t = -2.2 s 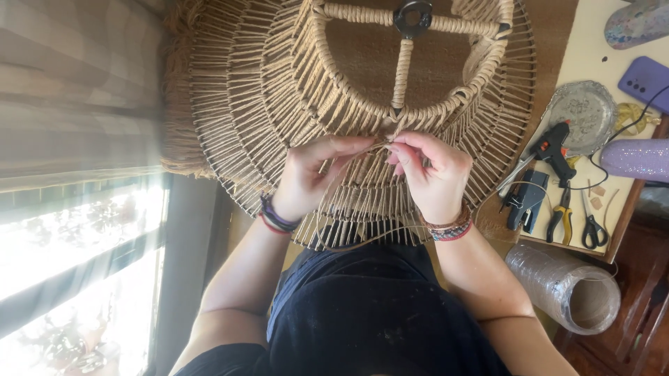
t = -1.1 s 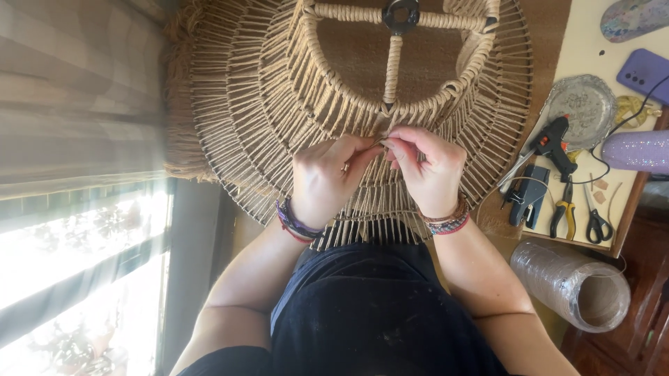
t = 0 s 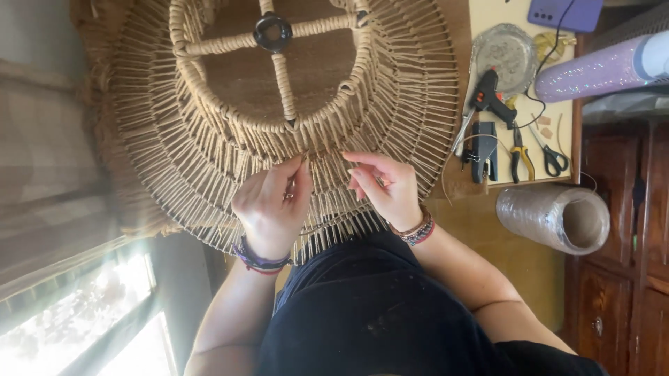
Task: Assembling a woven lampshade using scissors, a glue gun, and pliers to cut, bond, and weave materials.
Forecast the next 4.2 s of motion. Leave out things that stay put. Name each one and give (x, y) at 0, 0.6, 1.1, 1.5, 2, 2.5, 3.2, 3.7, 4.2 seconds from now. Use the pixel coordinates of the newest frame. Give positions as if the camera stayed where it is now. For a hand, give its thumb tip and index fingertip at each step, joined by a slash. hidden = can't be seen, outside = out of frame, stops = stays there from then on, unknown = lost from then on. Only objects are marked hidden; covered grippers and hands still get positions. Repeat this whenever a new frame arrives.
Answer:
strand of jute twine: (322, 156) (311, 161) (309, 159) (314, 158) (312, 154) (310, 155) (301, 163) (308, 158) (338, 193)
left hand: (298, 163)/(300, 164) (300, 165)/(302, 167) (299, 170)/(298, 172) (300, 175)/(296, 181) (299, 176)/(298, 181) (298, 176)/(301, 179) (286, 180)/(282, 182) (300, 174)/(293, 179) (344, 206)/(346, 206)
right hand: (356, 170)/(346, 158) (322, 169)/(311, 166) (319, 159)/(299, 156) (328, 163)/(309, 165) (322, 155)/(313, 159) (320, 155)/(315, 165) (320, 157)/(311, 159) (319, 156)/(307, 160) (339, 198)/(326, 191)

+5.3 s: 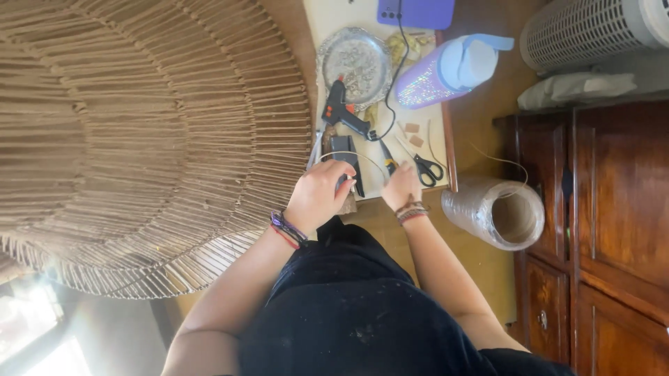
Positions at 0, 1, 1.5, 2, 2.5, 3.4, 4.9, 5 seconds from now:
yellow and black pliers: (392, 166) (148, 230) (143, 228) (129, 233) (120, 234) (113, 228) stops
left hand: (351, 181)/(352, 175) outside outside outside outside outside outside outside
right hand: (386, 180)/(401, 165) (147, 258)/(110, 237) (137, 246)/(128, 254) (123, 251)/(104, 262) (113, 258)/(89, 272) (100, 263)/(68, 258) (105, 252)/(91, 263) (103, 250)/(87, 262)

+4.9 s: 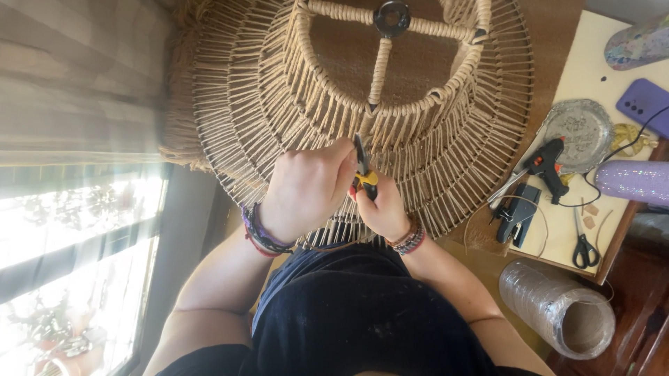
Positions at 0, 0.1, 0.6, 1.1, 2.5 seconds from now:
yellow and black pliers: (366, 175) (365, 174) (366, 177) (398, 193) (545, 215)
left hand: (346, 158)/(340, 172) (345, 159)/(339, 173) (345, 155)/(338, 173) (353, 157)/(351, 153) (524, 223)/(501, 222)
right hand: (367, 191)/(354, 195) (366, 188)/(352, 192) (368, 184)/(354, 184) (395, 217)/(378, 212) (535, 228)/(565, 213)

